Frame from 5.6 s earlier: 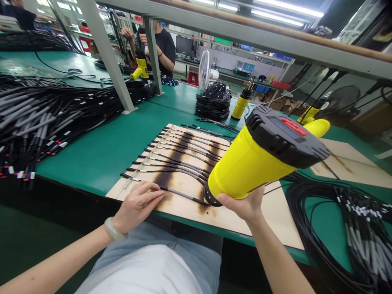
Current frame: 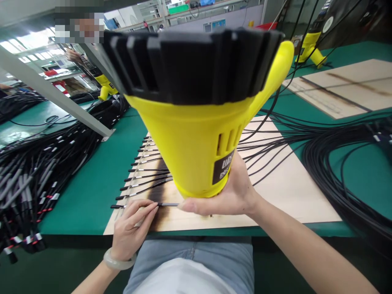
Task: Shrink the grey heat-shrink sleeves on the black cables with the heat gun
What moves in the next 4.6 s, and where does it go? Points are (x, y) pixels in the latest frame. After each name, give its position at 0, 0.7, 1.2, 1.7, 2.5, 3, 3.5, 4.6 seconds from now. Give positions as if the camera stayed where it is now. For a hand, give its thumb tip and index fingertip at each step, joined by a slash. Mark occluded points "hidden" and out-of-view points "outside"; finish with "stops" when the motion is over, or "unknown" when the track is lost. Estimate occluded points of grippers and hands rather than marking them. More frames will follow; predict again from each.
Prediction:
yellow heat gun: (196, 123) (205, 101) (195, 113) (199, 105) (201, 100) (203, 97) (203, 109) (195, 124)
left hand: (153, 211)/(158, 209) (152, 209)/(157, 204) (152, 208)/(157, 203) (152, 207)/(158, 202) (152, 204)/(158, 199) (152, 203)/(157, 198) (152, 203)/(157, 199) (150, 206)/(155, 202)
right hand: (178, 213)/(181, 167) (181, 169)/(207, 124) (177, 173)/(201, 129) (181, 163)/(206, 123) (184, 150)/(210, 114) (184, 147)/(209, 112) (182, 161)/(207, 123) (174, 178)/(195, 136)

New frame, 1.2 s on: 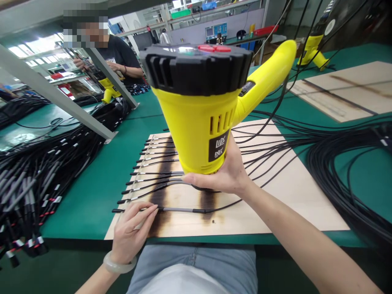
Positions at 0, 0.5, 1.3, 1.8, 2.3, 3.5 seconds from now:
yellow heat gun: (199, 118) (203, 110) (205, 105) (207, 101) (207, 114) (199, 129)
right hand: (180, 180)/(205, 134) (185, 169)/(210, 128) (187, 156)/(213, 119) (188, 153)/(212, 117) (186, 167)/(211, 128) (178, 185)/(198, 142)

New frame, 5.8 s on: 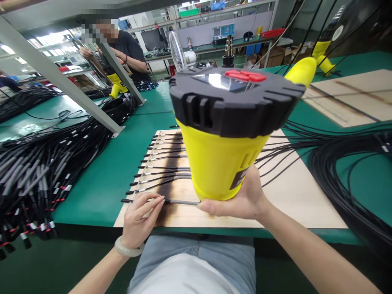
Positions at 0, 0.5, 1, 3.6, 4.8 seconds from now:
yellow heat gun: hidden (223, 110) hidden (88, 129) (92, 149)
left hand: (161, 203)/(166, 198) (160, 201)/(165, 197) (159, 199)/(164, 196) (116, 141)/(96, 134) (121, 194)/(120, 182)

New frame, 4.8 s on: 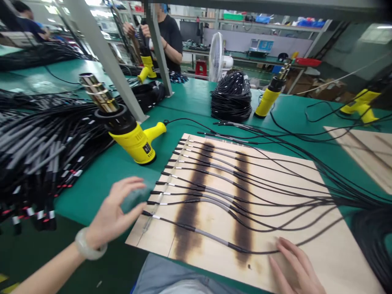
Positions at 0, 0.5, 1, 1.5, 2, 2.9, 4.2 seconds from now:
bunch of black cables with grey sleeves: (217, 194) (216, 195) (217, 192) (217, 191) (216, 184) (216, 170) (235, 185)
left hand: (146, 199)/(147, 185) (162, 210)/(168, 211) (169, 195)/(173, 194) (174, 186)/(181, 183) (175, 175)/(183, 177) (188, 152)/(191, 151) (188, 159)/(201, 163)

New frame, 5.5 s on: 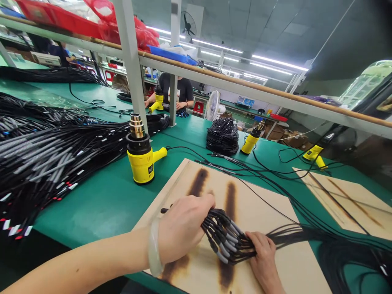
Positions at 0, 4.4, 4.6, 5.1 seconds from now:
bunch of black cables with grey sleeves: (228, 238) (220, 235) (229, 230) (242, 242)
left hand: (197, 220)/(208, 219) (185, 219)/(182, 213) (211, 241)/(220, 209) (237, 266)/(242, 225)
right hand: (254, 248)/(246, 235) (260, 234)/(270, 252) (263, 237)/(276, 254) (268, 240)/(283, 262)

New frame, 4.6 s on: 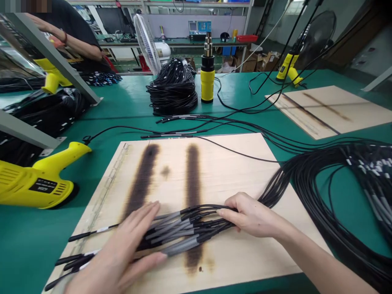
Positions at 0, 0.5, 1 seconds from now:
bunch of black cables with grey sleeves: (175, 229) (197, 231) (201, 229)
left hand: (157, 250)/(159, 207) (203, 250)/(197, 206) (205, 244)/(199, 205)
right hand: (222, 211)/(238, 224) (227, 213)/(245, 233) (231, 215)/(248, 235)

